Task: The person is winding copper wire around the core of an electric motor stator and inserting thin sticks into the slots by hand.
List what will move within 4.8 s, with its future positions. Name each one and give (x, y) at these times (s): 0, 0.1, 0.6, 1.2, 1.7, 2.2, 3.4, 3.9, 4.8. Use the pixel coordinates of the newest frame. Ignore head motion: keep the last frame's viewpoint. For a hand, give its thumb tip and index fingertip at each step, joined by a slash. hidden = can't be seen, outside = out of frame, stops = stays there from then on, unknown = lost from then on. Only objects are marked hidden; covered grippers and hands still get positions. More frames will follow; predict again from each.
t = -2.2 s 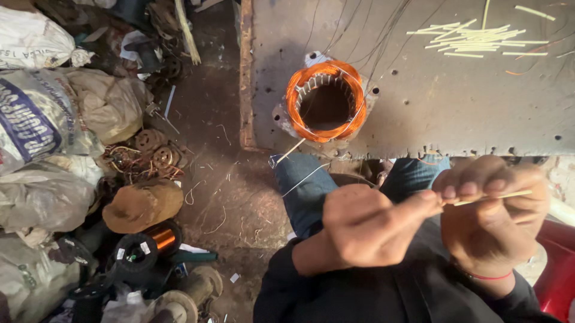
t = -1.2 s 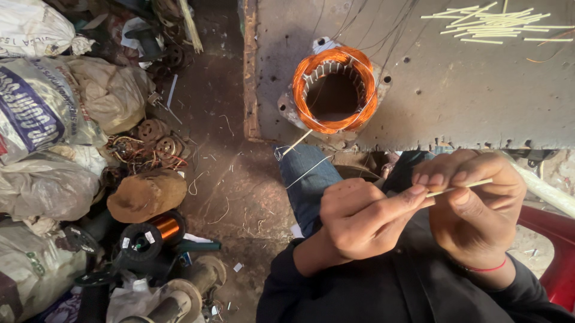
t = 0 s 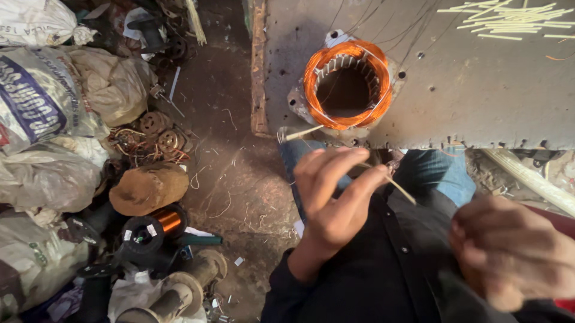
thin cream sleeve stick: (390, 180) (397, 205) (344, 144) hidden hidden hidden hidden hidden hidden
left hand: (385, 177)/(380, 171) (402, 204)/(407, 211) (353, 159)/(348, 157) (362, 155)/(357, 151) (380, 135)/(385, 124) (381, 130)/(386, 120) (381, 147)/(386, 136) (379, 150)/(384, 140) (373, 142)/(379, 131)
right hand: (497, 261)/(495, 256) (463, 299)/(464, 286) (420, 193)/(430, 178) (410, 151)/(412, 140) (405, 120)/(423, 108) (393, 217)/(397, 204) (408, 156)/(410, 141) (398, 158)/(396, 149) (395, 151)/(394, 144)

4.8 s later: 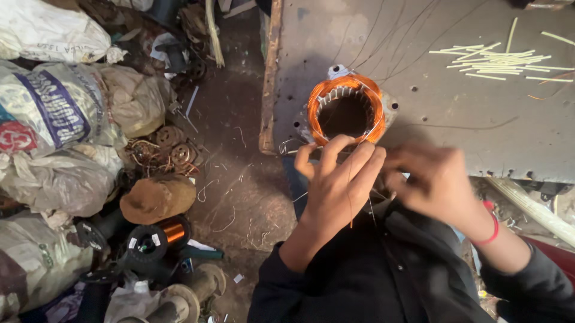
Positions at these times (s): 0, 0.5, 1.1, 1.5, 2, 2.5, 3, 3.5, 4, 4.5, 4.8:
left hand: (372, 163)/(378, 153) (375, 161)/(379, 152) (372, 162)/(382, 152) (369, 163)/(382, 154) (369, 162)/(380, 152) (371, 167)/(382, 157) (380, 167)/(383, 160) (382, 171)/(389, 160) (382, 173)/(389, 161) (385, 172)/(391, 163) (354, 188)/(358, 185)
right hand: (393, 173)/(392, 166) (399, 178)/(403, 173) (409, 174)/(413, 165) (395, 178)/(392, 167) (387, 174)/(386, 168) (497, 199)/(500, 182) (403, 178)/(400, 174) (403, 177)/(401, 176) (401, 169)/(403, 167) (437, 203)/(440, 196) (449, 191)/(462, 181)

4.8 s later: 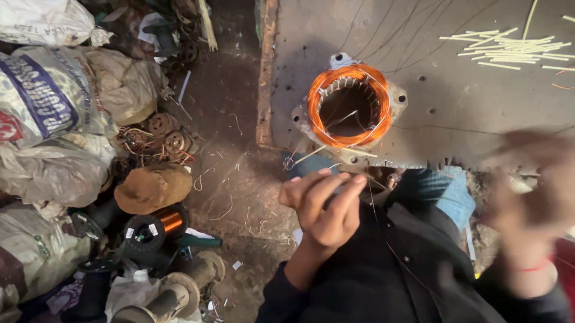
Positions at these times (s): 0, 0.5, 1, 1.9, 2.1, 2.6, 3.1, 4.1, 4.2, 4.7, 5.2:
thin cream sleeve stick: hidden hidden hidden hidden hidden hidden (445, 202) (471, 193) (471, 194) (468, 194) (429, 204)
left hand: (358, 179)/(363, 177) (344, 184)/(346, 182) (345, 187)/(345, 179) (339, 200)/(336, 199) (322, 212)/(318, 212) (334, 262)/(323, 246) (383, 204)/(379, 194) (401, 213)/(390, 207) (402, 213)/(391, 207) (400, 212)/(390, 207) (400, 211)/(389, 197)
right hand: (457, 180)/(471, 170) (394, 150)/(404, 152) (422, 145)/(422, 162) (526, 54)/(502, 46) (519, 49)/(492, 40) (522, 54)/(525, 48) (461, 211)/(459, 207) (498, 187)/(477, 198) (499, 189)/(479, 198) (495, 187)/(475, 196) (442, 206)/(441, 194)

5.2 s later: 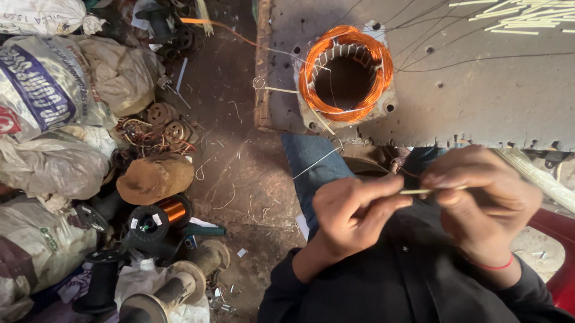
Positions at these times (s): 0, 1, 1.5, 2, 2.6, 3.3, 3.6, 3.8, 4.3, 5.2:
thin cream sleeve stick: (431, 190) (369, 198) (339, 147) (345, 136) hidden hidden hidden hidden hidden hidden
left hand: (401, 199)/(389, 184) (351, 188)/(351, 183) (349, 166)/(348, 165) (357, 157)/(367, 153) (376, 121)/(385, 112) (384, 131)/(406, 116) (389, 132)/(389, 130) (384, 126)/(390, 129) (377, 132)/(389, 123) (372, 128)/(381, 125)
right hand: (445, 191)/(443, 179) (454, 275)/(475, 281) outside (407, 98)/(414, 84) (404, 177)/(409, 168) (461, 207)/(464, 189) (496, 196)/(491, 186) (505, 162)/(503, 144) (404, 142)/(412, 137) (405, 133)/(407, 130)

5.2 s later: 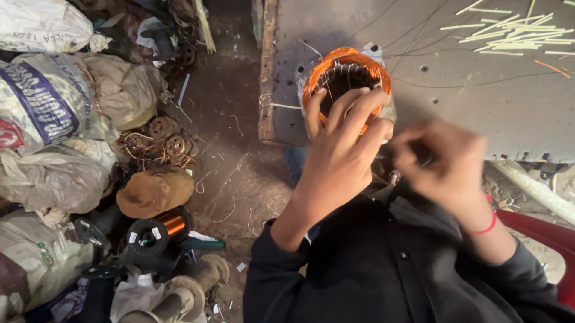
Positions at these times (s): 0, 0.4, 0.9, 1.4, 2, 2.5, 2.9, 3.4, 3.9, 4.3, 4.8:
left hand: (371, 139)/(380, 137) (373, 137)/(380, 135) (375, 136)/(380, 135) (376, 140)/(383, 135) (373, 143)/(382, 139) (374, 140)/(382, 136) (375, 140)/(383, 139) (387, 145)/(392, 132) (387, 141)/(385, 140) stops
right hand: (402, 144)/(404, 141) (400, 149)/(403, 146) (403, 148)/(401, 144) (404, 147)/(403, 145) (401, 155)/(402, 150) (403, 155)/(401, 150) (403, 145)/(407, 139) (440, 173)/(453, 152) (412, 159)/(412, 154) (401, 163)/(406, 157) (403, 161)/(406, 154)

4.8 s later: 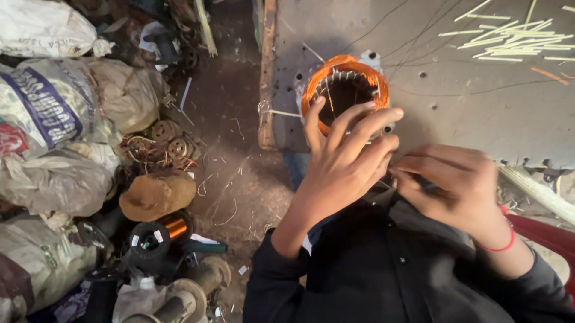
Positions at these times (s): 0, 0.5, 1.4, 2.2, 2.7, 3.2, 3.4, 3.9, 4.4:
thin cream sleeve stick: hidden hidden hidden hidden hidden (454, 193) (447, 196) (450, 197) (438, 199)
left hand: (387, 146)/(385, 145) (385, 148)/(387, 144) (347, 139)/(340, 129) (305, 200)/(300, 199) (362, 201)/(355, 193) (406, 209)/(400, 198) (407, 213)/(404, 202) (406, 213)/(404, 202) (413, 215)/(407, 204)
right hand: (401, 166)/(404, 159) (416, 165)/(415, 165) (444, 149)/(444, 153) (476, 38)/(476, 18) (473, 176)/(473, 164) (488, 190)/(482, 194) (480, 190)/(476, 192) (483, 191)/(477, 193) (463, 197)/(467, 187)

